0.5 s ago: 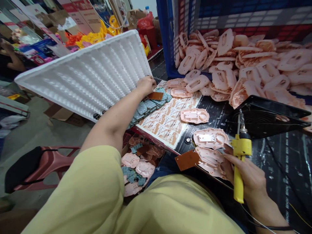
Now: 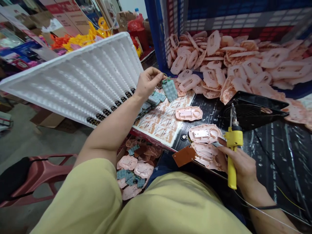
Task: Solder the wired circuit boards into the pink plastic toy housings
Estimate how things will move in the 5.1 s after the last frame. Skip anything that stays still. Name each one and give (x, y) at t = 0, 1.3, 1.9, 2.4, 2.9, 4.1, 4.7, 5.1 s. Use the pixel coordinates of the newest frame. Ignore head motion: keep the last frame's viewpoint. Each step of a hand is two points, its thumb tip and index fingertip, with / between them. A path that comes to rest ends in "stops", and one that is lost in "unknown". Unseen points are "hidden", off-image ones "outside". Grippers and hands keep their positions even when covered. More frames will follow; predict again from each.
yellow soldering gun: (233, 147) (259, 167) (258, 165) (253, 161) (246, 143) hidden (273, 193) (279, 192)
wired circuit board with blue-green keypad: (170, 90) (224, 162) (222, 155) (211, 145) (189, 134) hidden hidden hidden
left hand: (166, 73)/(160, 77) (223, 146)/(225, 145) (228, 128)/(211, 126) (225, 120)/(210, 118) (207, 129)/(209, 132) (212, 133)/(210, 134) stops
right hand: (218, 152)/(217, 149) (229, 164)/(239, 168) (226, 160)/(237, 166) (222, 165)/(234, 162) (233, 153)/(229, 148) unknown

